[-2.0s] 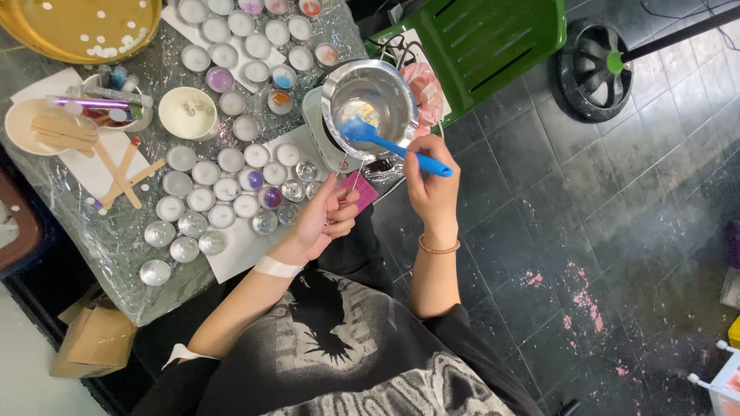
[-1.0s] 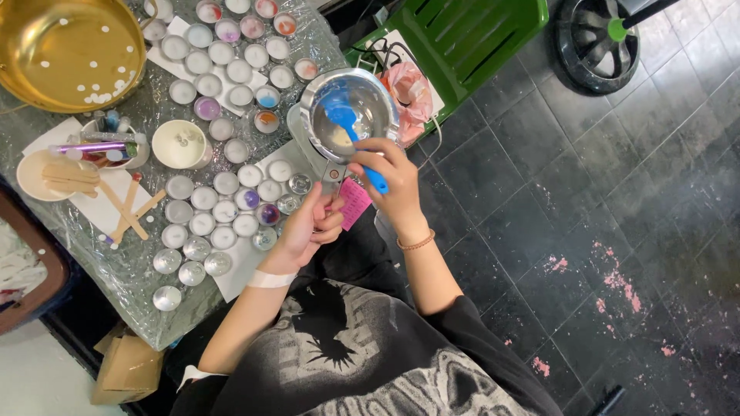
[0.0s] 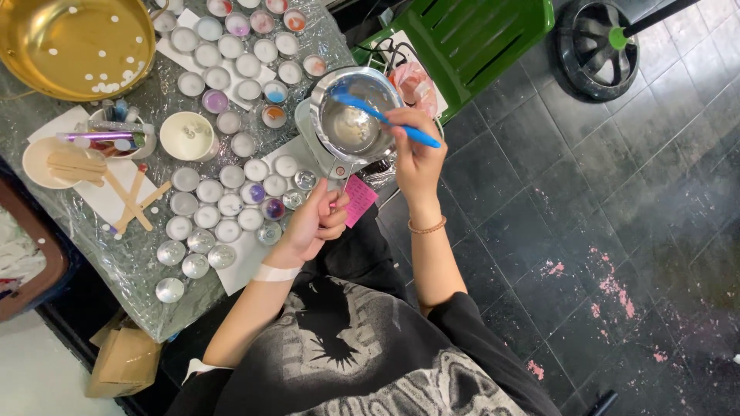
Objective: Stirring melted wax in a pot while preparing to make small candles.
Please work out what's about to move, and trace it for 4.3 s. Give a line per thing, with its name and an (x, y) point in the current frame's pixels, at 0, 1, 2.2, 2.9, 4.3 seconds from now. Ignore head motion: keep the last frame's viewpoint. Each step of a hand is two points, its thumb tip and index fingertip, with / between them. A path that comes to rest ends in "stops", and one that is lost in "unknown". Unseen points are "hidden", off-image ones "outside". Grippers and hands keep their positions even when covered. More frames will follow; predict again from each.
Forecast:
blue silicone spatula: (385, 119) (390, 129) (382, 96) (361, 97) (404, 115)
steel melting pot with wire handle: (357, 114) (355, 111) (342, 106) stops
left hand: (321, 177)/(337, 207) (314, 174)/(324, 208) (328, 175)/(347, 203) (342, 161)/(358, 188) (339, 166)/(353, 196)
right hand: (392, 125)/(391, 123) (411, 124)/(403, 127) (381, 95)/(382, 91) (359, 113)/(356, 97) (432, 74)/(415, 103)

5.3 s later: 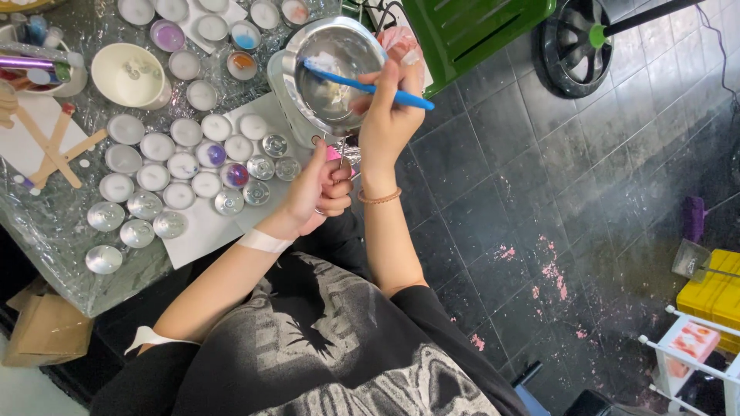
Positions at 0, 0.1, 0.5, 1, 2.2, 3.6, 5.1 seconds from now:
blue silicone spatula: (365, 87) (389, 85) (396, 115) (405, 122) (379, 134) (370, 124) (367, 112)
steel melting pot with wire handle: (338, 77) (341, 78) (348, 85) (349, 89) (349, 77) (344, 72) (340, 79)
left hand: (315, 138)/(332, 179) (317, 139)/(332, 179) (320, 141)/(330, 184) (320, 142)/(328, 185) (282, 123)/(302, 134) (285, 138)/(273, 102) (330, 170)/(323, 167)
right hand: (393, 67)/(378, 80) (424, 68)/(410, 81) (400, 125)/(401, 118) (439, 135)/(426, 126) (393, 146)/(397, 139) (401, 137)/(385, 133) (383, 112)/(384, 121)

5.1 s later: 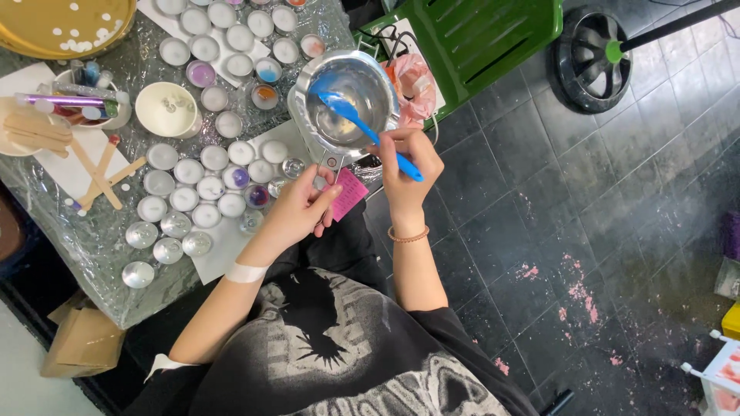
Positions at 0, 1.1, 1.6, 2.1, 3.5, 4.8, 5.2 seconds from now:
blue silicone spatula: (371, 135) (390, 140) (401, 134) (385, 140) (412, 122) (411, 128) (379, 134)
steel melting pot with wire handle: (346, 105) (347, 106) (344, 102) (342, 102) (368, 94) stops
left hand: (338, 189)/(332, 186) (338, 190)/(334, 187) (340, 187)/(344, 183) (340, 189)/(351, 195) (326, 184)/(361, 192) (344, 174)/(370, 196) (344, 178)/(370, 199)
right hand: (386, 134)/(387, 142) (430, 112)/(413, 136) (432, 114)/(420, 129) (415, 120)/(402, 134) (428, 112)/(423, 124) (410, 141)/(411, 136) (376, 165)/(386, 159)

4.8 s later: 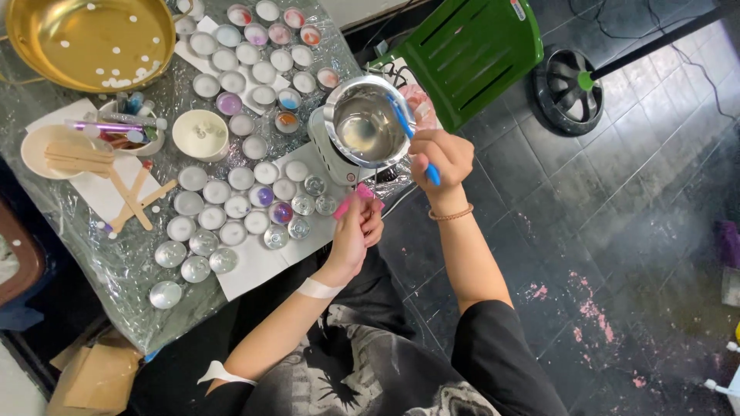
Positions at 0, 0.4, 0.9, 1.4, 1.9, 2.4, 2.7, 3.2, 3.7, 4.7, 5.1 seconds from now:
blue silicone spatula: (413, 138) (385, 151) (397, 150) (407, 134) (409, 122) (404, 103) (402, 118) (394, 119) (398, 110) (412, 129) (406, 147)
left hand: (354, 193)/(379, 212) (354, 198)/(379, 215) (354, 196)/(378, 216) (357, 194)/(383, 213) (351, 194)/(370, 217) (344, 191)/(367, 215) (348, 189)/(380, 199) (349, 181)/(371, 198) (345, 181)/(366, 202) (350, 183)/(371, 203) (351, 185)/(369, 207)
right hand: (415, 145)/(413, 147) (386, 175)/(391, 173) (390, 164)/(397, 160) (416, 129)/(416, 137) (420, 118)/(412, 129) (407, 100)/(409, 97) (398, 138)/(401, 125) (386, 143)/(397, 130) (390, 104)/(401, 105) (415, 100)/(418, 127) (430, 115)/(415, 144)

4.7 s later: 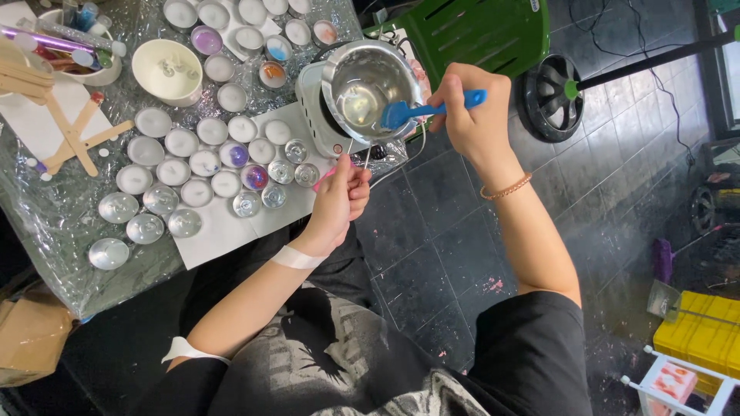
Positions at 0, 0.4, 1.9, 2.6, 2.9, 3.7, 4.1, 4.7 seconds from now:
blue silicone spatula: (431, 109) (419, 128) (450, 129) (434, 137) (435, 143) (441, 118) (457, 126) (465, 127)
steel melting pot with wire handle: (370, 92) (368, 95) (377, 115) (382, 113) (379, 110) (379, 111) (376, 111) (382, 114)
left hand: (344, 155)/(365, 183) (345, 158)/(362, 187) (334, 168)/(349, 204) (341, 164)/(353, 200) (340, 162)/(347, 198) stops
right hand: (445, 74)/(438, 107) (457, 97)/(429, 125) (477, 142)/(464, 139) (467, 143)/(451, 143) (471, 141)/(457, 144) (457, 116)/(452, 119) (479, 127)/(462, 130) (493, 131)/(457, 141)

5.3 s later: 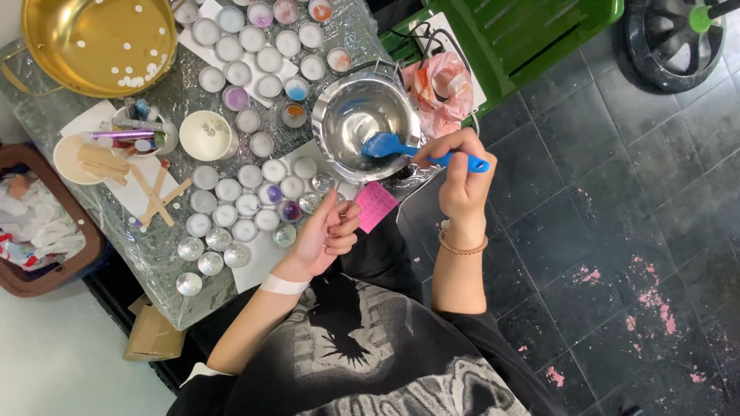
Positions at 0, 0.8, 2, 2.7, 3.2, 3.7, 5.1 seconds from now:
blue silicone spatula: (423, 154) (398, 156) (395, 144) (423, 150) (410, 140) (439, 148) (411, 134)
left hand: (331, 189)/(345, 218) (339, 191)/(356, 219) (339, 188)/(356, 216) (342, 187)/(356, 215) (342, 184)/(358, 213) (345, 188)/(363, 214) (347, 193)/(362, 215)
right hand: (456, 153)/(434, 159) (432, 159)/(420, 156) (434, 147)/(418, 143) (461, 148)/(437, 150) (446, 140)/(435, 143) (463, 153)/(459, 156) (417, 151)/(428, 155)

